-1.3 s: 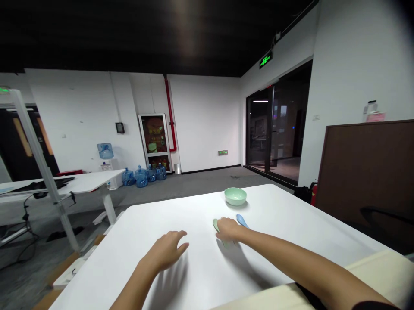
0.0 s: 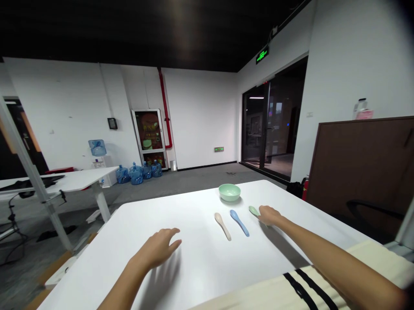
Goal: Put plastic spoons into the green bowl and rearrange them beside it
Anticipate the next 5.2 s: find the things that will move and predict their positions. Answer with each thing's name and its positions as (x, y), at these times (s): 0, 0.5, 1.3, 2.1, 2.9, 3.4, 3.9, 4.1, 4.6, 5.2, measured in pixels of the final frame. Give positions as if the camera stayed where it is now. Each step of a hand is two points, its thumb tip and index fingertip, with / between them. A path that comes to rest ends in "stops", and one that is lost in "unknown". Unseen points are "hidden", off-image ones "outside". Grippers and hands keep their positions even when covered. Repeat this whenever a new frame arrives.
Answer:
beige plastic spoon: (223, 226) (223, 226) (223, 226) (223, 226) (221, 224) (219, 214) (232, 188) (232, 191) (231, 194) (234, 196)
right hand: (261, 218)/(262, 216) (261, 219)/(263, 217) (245, 202)/(251, 201) (239, 215)/(241, 199) (223, 225)/(230, 227) (224, 220)/(228, 222) (236, 190)/(239, 193) (235, 190)/(238, 192) (232, 194)/(236, 194) (236, 195)/(241, 193)

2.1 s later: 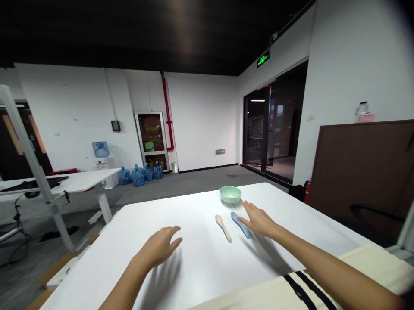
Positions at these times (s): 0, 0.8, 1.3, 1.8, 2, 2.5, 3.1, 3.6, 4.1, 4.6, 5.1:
beige plastic spoon: (223, 227) (221, 225) (219, 215) (233, 190) (233, 193) (232, 196) (234, 198) stops
right hand: (239, 217)/(241, 201) (223, 227)/(230, 228) (224, 221)/(229, 223) (236, 192)/(239, 195) (235, 192)/(239, 194) (232, 196)/(237, 196) (236, 197)/(241, 195) (237, 215)/(239, 205) (239, 215)/(240, 205) stops

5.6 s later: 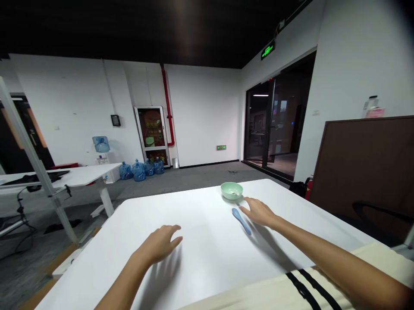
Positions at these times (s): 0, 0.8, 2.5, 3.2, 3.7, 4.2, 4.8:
beige plastic spoon: (236, 195) (233, 192) (237, 211) (236, 216) (237, 217) (238, 217) (235, 217)
right hand: (240, 207)/(242, 200) (233, 190)/(238, 192) (240, 219)/(246, 224) (239, 226)/(244, 229) (240, 230)/(242, 230) (237, 226)/(242, 227) (242, 217)/(247, 220)

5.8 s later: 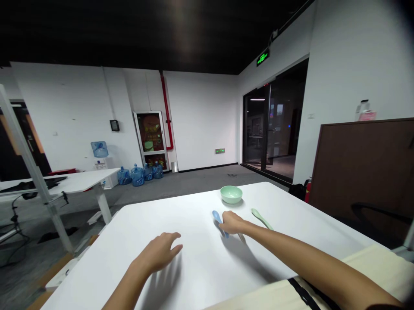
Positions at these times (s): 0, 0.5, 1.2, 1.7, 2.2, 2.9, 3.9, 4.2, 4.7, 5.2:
blue plastic spoon: (219, 222) (215, 229) stops
right hand: (224, 226)/(228, 228) (218, 233)/(223, 235) (217, 232)/(222, 236) (217, 220)/(224, 224) (235, 215)/(237, 209) (238, 222)/(237, 207) (239, 224)/(238, 209) stops

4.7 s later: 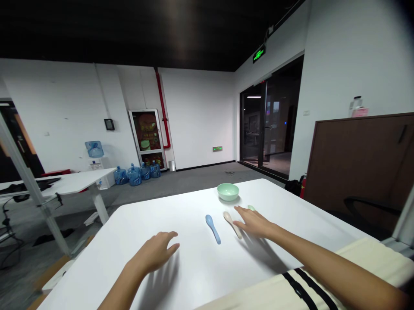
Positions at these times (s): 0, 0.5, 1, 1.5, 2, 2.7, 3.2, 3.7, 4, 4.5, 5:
beige plastic spoon: (233, 224) (233, 224) (229, 223) (223, 203) (226, 189) (228, 194) (231, 195) stops
right hand: (235, 222)/(234, 207) (234, 220)/(234, 209) (231, 230)/(238, 229) (230, 210)/(235, 214) (231, 191)/(234, 193) (228, 193)/(233, 196) (232, 200)/(236, 196) (234, 214)/(234, 204) (235, 215)/(235, 204) (235, 214)/(235, 206) (232, 191)/(234, 191)

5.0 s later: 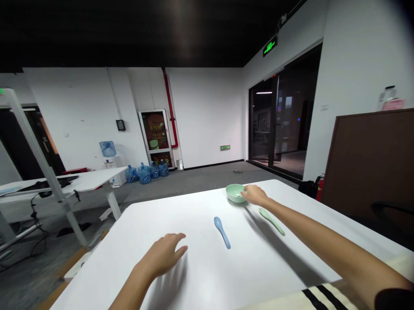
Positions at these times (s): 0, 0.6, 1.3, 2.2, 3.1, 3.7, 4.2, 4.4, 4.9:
beige plastic spoon: (240, 195) (238, 195) (250, 190) (278, 216) stops
green plastic spoon: (272, 221) (272, 221) (272, 221) (272, 221) (275, 220) (264, 220) (253, 230) stops
right hand: (242, 193)/(244, 193) (239, 196)/(243, 195) (256, 197)/(260, 200) (283, 224)/(284, 224) (271, 221)/(270, 213) (265, 221)/(269, 222) (256, 232)/(260, 233) stops

